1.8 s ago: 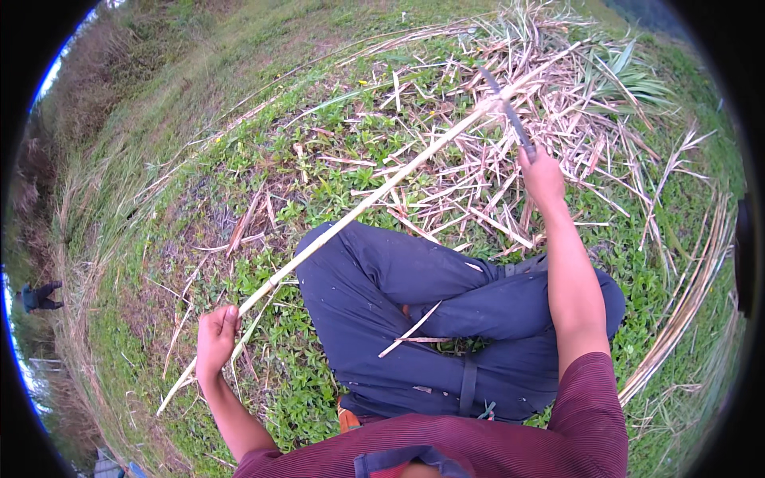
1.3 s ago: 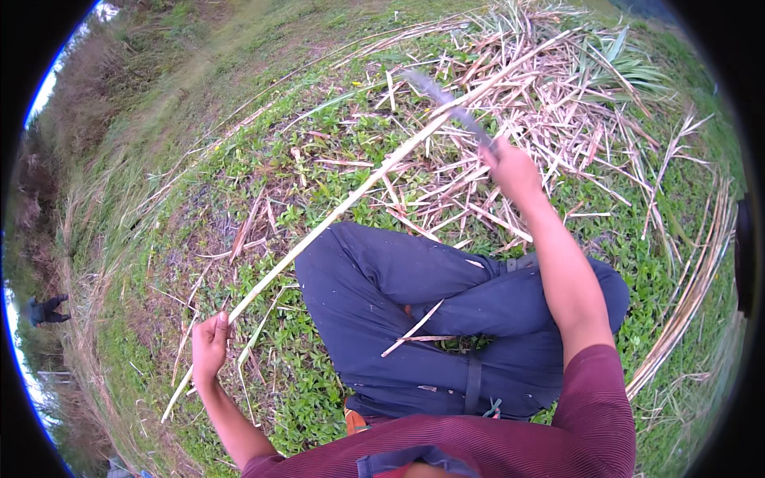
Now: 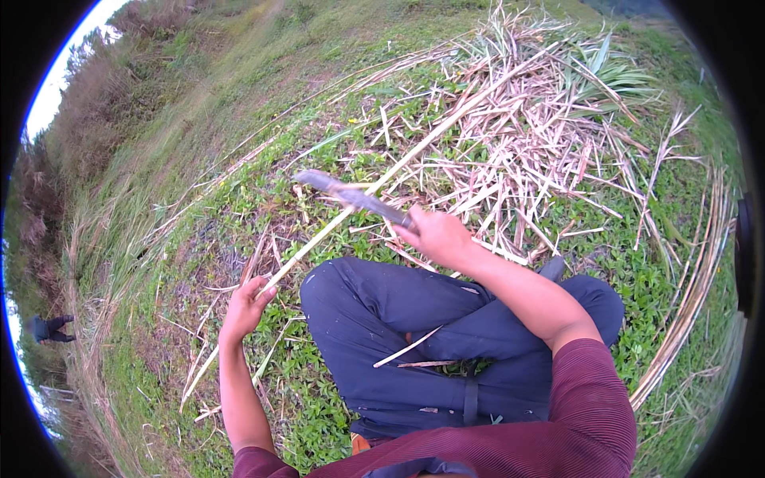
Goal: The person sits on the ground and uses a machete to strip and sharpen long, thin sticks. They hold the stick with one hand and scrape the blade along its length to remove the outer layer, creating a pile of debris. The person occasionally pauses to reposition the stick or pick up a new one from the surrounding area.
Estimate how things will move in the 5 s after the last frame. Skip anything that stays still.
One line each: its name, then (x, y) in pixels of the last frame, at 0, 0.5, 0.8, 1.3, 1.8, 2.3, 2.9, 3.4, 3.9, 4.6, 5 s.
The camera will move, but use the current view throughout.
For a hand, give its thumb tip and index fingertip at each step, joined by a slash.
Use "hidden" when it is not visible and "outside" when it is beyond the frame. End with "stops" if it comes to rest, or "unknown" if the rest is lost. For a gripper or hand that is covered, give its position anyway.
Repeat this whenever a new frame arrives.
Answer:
machete with reddish handle: (373, 206) (424, 151) (392, 159) (370, 177) (382, 174) (392, 167) (348, 230) (376, 198) (372, 207) (464, 142) (361, 197)
long pale cane stick: (362, 198) (362, 175) (345, 184) (337, 192) (340, 192) (331, 205) (338, 218) (336, 214) (327, 220) (336, 223) (327, 215)
left hand: (272, 287)/(266, 292) (254, 292)/(246, 307) (241, 297)/(237, 297) (230, 305)/(224, 298) (225, 310)/(222, 307) (206, 334)/(207, 347) (199, 347)/(204, 363) (201, 333)/(203, 355) (201, 331)/(208, 349) (235, 334)/(227, 333) (215, 323)/(213, 327)
right hand: (398, 230)/(417, 223) (446, 184)/(456, 191) (429, 192)/(444, 191) (411, 207)/(428, 202) (425, 198)/(443, 195) (431, 197)/(449, 194) (392, 244)/(409, 230) (413, 226)/(431, 217) (412, 230)/(430, 225) (473, 174)/(485, 181) (405, 224)/(423, 216)

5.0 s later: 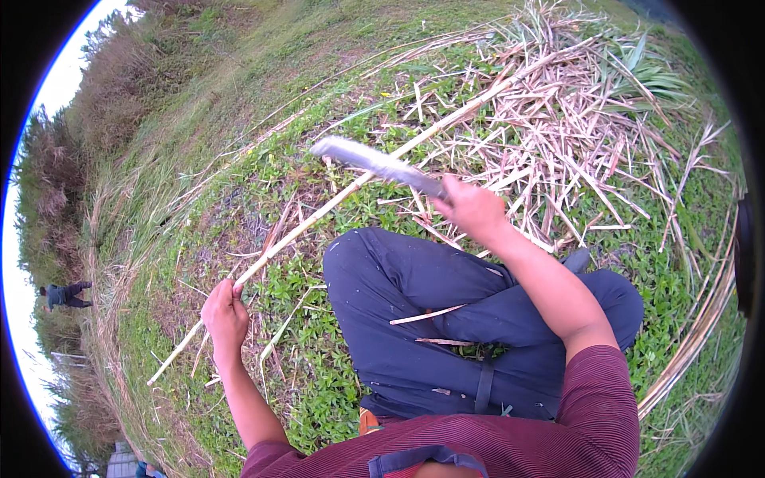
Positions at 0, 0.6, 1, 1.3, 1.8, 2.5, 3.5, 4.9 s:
machete with reddish handle: (392, 168) (397, 177) (502, 123) (388, 193) (426, 159) (404, 165) (461, 147) (387, 196)
long pale cane stick: (356, 184) (367, 197) (385, 195) (371, 206) (378, 190) (366, 180) (368, 206) (338, 205)
left hand: (235, 286)/(232, 290) (245, 295)/(247, 317) (256, 303)/(259, 327) (257, 297)/(259, 314) (260, 295)/(260, 315) (256, 297)/(250, 298) (229, 348)/(226, 346) (310, 236)/(301, 220)
right hand: (434, 199)/(453, 192) (441, 201)/(455, 193) (499, 160)/(510, 170) (429, 214)/(446, 204) (453, 191)/(468, 189) (441, 194)/(456, 187) (478, 169)/(489, 172) (422, 227)/(449, 218)

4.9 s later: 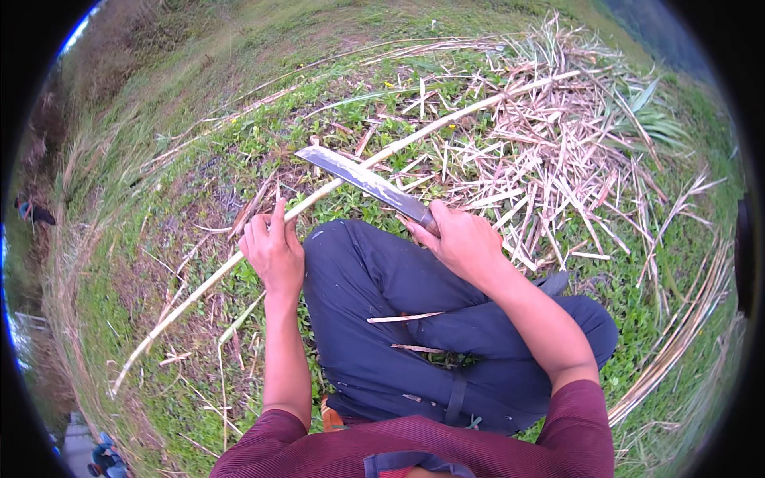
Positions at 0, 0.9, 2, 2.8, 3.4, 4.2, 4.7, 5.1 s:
machete with reddish handle: (380, 189) (418, 181) (448, 163) (449, 160) (485, 156) (450, 162) (522, 164) (479, 184)
long pale cane stick: (325, 190) (334, 217) (335, 206) (336, 221) (337, 215) (339, 204) (337, 188) (377, 180)
left hand: (290, 220)/(283, 201) (303, 246)/(295, 243) (286, 252)/(277, 249) (288, 247)/(280, 269) (273, 251)/(265, 271) (218, 283)/(216, 302) (225, 256)/(222, 280) (328, 203)/(312, 195)
right hand: (413, 228)/(440, 222) (442, 224)/(462, 223) (464, 209)/(480, 214) (465, 205)/(479, 208) (484, 196)/(498, 204) (467, 203)/(483, 207) (518, 189)/(524, 205) (481, 207)/(489, 219)

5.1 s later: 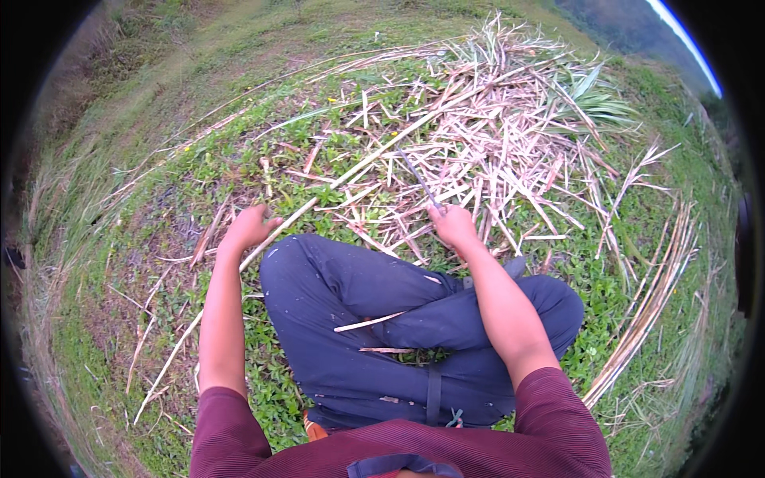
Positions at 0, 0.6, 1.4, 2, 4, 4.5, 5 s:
machete with reddish handle: (422, 185) (417, 170) (390, 163) (473, 184) (464, 203) stops
long pale cane stick: (323, 195) (306, 201) (300, 182) (323, 158) (664, 472) (571, 425) hidden
left hand: (279, 222)/(263, 216) (302, 212)/(296, 209) (309, 183)/(302, 180) (275, 194)/(266, 200) unknown
right hand: (426, 207)/(436, 217) (421, 198)/(434, 209) (408, 196)/(424, 202) (457, 202)/(462, 211) (675, 441)/(667, 450) (560, 437)/(540, 447) (490, 461)/(505, 473)

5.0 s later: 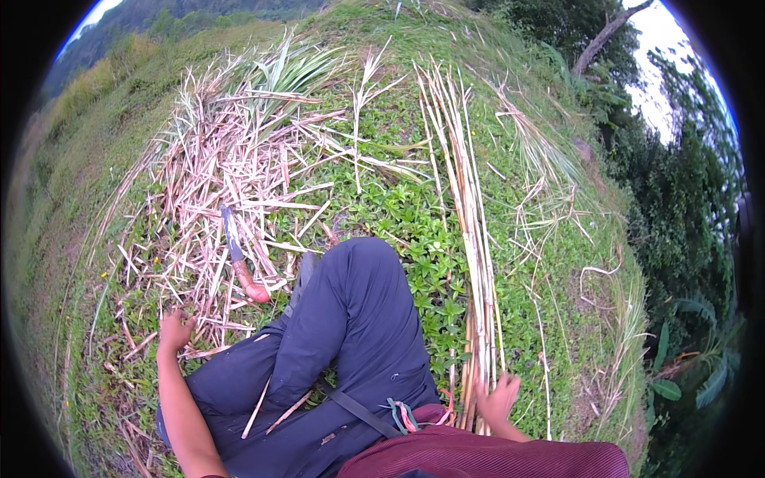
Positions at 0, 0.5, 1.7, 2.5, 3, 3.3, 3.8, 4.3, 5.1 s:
bundle of stripped canes: (482, 287) (485, 274) (473, 233) (474, 241) (463, 201) outside stops
left hand: (194, 321)/(183, 316) (197, 329)/(186, 324) (199, 327)/(190, 324) (206, 330)/(195, 328) (195, 287)/(194, 303) (193, 289)/(188, 302) (267, 451)/(235, 438) (236, 462)/(222, 454) outside
right hand: (475, 382)/(500, 374) (457, 277)/(498, 270) (455, 241)/(484, 234) (469, 259)/(486, 260) (460, 229)/(482, 225) (386, 196)/(388, 203) (273, 363)/(255, 352) (115, 188)/(130, 159) (170, 364)/(177, 362)

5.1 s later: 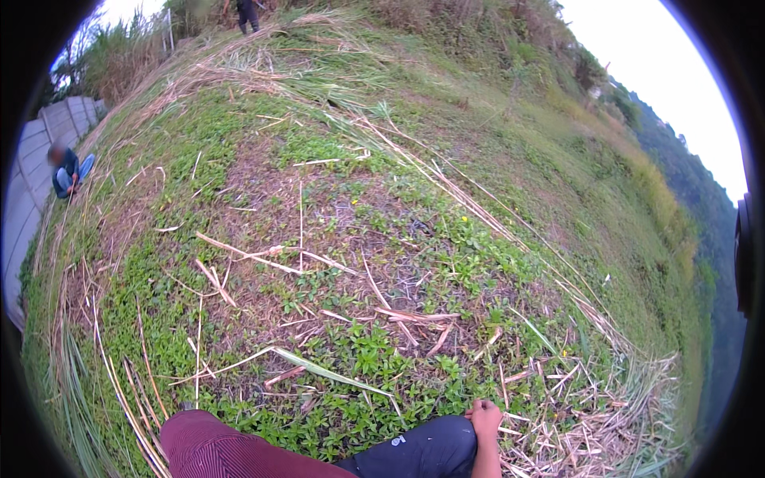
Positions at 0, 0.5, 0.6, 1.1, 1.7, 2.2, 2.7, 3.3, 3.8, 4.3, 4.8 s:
pair of unstripped leafy canes: (478, 212) (478, 212) (478, 212) (478, 212) (478, 212) (478, 212) (478, 212) (478, 212) (478, 212) (490, 233) (485, 220)
left hand: (317, 434)/(309, 448) (321, 449)/(311, 457) (330, 458)/(320, 466) (398, 323)/(387, 313) (421, 248)/(404, 238) (415, 259)/(399, 250) (406, 259)/(387, 251) (482, 222)/(479, 208) (483, 264)/(478, 254) (490, 269)/(484, 259) (490, 267)/(481, 260)
right hand: (477, 399)/(474, 403) (508, 324)/(509, 315) (562, 270)/(564, 245) (446, 433)/(460, 401) (491, 302)/(493, 300) (495, 272)/(501, 273) (493, 283)/(502, 288) (492, 282)/(500, 288) (499, 272)/(508, 278) (538, 280)/(546, 270) (539, 270)/(544, 269)

